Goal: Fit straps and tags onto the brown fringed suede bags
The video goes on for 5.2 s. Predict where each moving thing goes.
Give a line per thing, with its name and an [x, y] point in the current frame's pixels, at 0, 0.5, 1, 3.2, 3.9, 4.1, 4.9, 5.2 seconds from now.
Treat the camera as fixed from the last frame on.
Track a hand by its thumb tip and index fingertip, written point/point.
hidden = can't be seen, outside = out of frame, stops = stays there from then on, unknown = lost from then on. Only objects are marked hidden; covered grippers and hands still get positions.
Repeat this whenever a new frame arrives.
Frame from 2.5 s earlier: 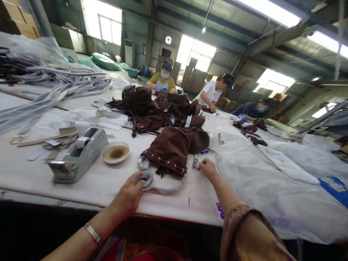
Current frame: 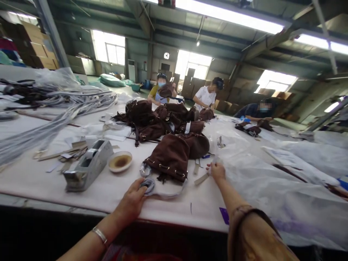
coiled strap in white wrap: [148, 186] [147, 187] [148, 190] [157, 212] [159, 211] [158, 212] [156, 207] [158, 209]
small cardboard strip: [214, 164] [204, 165] [164, 203] hidden [165, 244] [163, 246] [156, 214] [154, 204]
left hand: [144, 194]/[149, 190] [143, 195]/[149, 190] [148, 197]/[146, 200] [157, 222]/[154, 222] [158, 225]/[156, 223] [159, 225]/[153, 213] [154, 218]/[154, 213] [155, 219]/[155, 214]
right hand: [211, 163]/[210, 164] [206, 164]/[199, 165] [163, 214]/[167, 224] [154, 226]/[151, 216] [159, 220]/[160, 216] [161, 218]/[158, 217] [155, 228]/[154, 223] [158, 222]/[156, 228]

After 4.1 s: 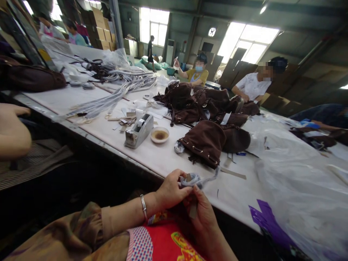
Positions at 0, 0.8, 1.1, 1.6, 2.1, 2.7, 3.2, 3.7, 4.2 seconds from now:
coiled strap in white wrap: [191, 181] [190, 176] [192, 179] [187, 175] [181, 184] [184, 185] [182, 187] [184, 188] [181, 187]
small cardboard strip: [192, 206] [189, 182] [187, 174] [186, 184] [188, 183] [192, 185] hidden hidden hidden
left hand: [192, 190]/[187, 180] [188, 183]/[188, 180] [190, 184]/[189, 181] [186, 180]/[185, 179] [185, 191]/[185, 190] [190, 193]/[187, 191] [191, 194]/[182, 194] [191, 196]/[186, 193] [186, 195]/[179, 196]
right hand: [193, 186]/[190, 185] [190, 190]/[187, 187] [192, 188]/[188, 192] [188, 203]/[188, 188] [188, 183]/[185, 186] [190, 182]/[186, 181] [187, 190]/[183, 191] [187, 187]/[183, 188] [186, 188]/[186, 194]

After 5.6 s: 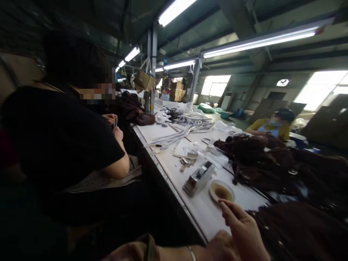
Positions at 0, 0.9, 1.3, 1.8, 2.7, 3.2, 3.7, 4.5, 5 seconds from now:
coiled strap in white wrap: hidden hidden hidden hidden outside outside [255, 260] outside outside

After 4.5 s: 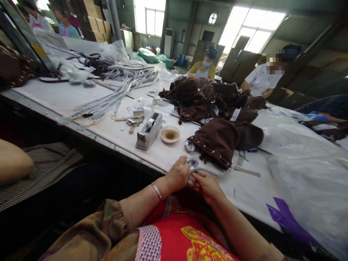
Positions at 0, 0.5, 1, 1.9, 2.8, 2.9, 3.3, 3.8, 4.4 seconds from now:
brown fringed suede bag: [215, 143] [215, 143] [215, 143] [215, 143] [225, 154] [223, 152] [227, 151] [222, 152] [224, 150]
coiled strap in white wrap: [192, 165] [203, 167] [212, 178] hidden [190, 159] [187, 159] [175, 163] stops
coiled strap in white wrap: [190, 146] [190, 146] [190, 146] [190, 146] [225, 183] [222, 181] [218, 177] [236, 191] [236, 191]
left hand: [190, 171]/[192, 169] [206, 169]/[203, 173] [213, 185]/[214, 188] [239, 207]/[229, 197] [195, 155]/[194, 162] unknown
right hand: [191, 172]/[192, 176] [204, 170]/[204, 175] [218, 188]/[216, 192] unknown

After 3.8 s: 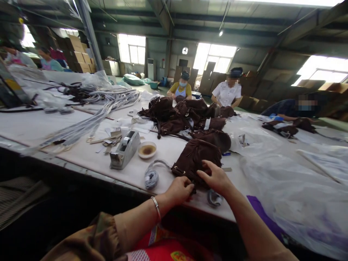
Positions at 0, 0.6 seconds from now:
right hand: [199, 173]/[201, 164] [176, 165]/[172, 152]

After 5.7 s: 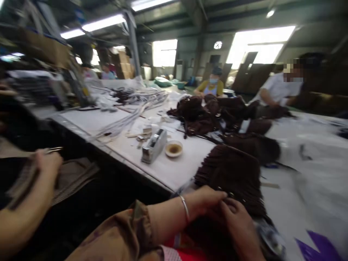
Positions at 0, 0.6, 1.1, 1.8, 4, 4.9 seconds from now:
brown fringed suede bag: [231, 178] [233, 175] [234, 175] [240, 177] [235, 174] [235, 176]
left hand: [229, 196]/[229, 202] [232, 198]/[234, 204] [239, 204]/[240, 214] [240, 206]/[238, 208] [239, 202]/[233, 206] [236, 202]/[236, 210]
right hand: [216, 196]/[221, 195] [230, 209]/[226, 208] [227, 210]/[224, 217] [232, 222]/[227, 226] outside [298, 253]/[295, 260]

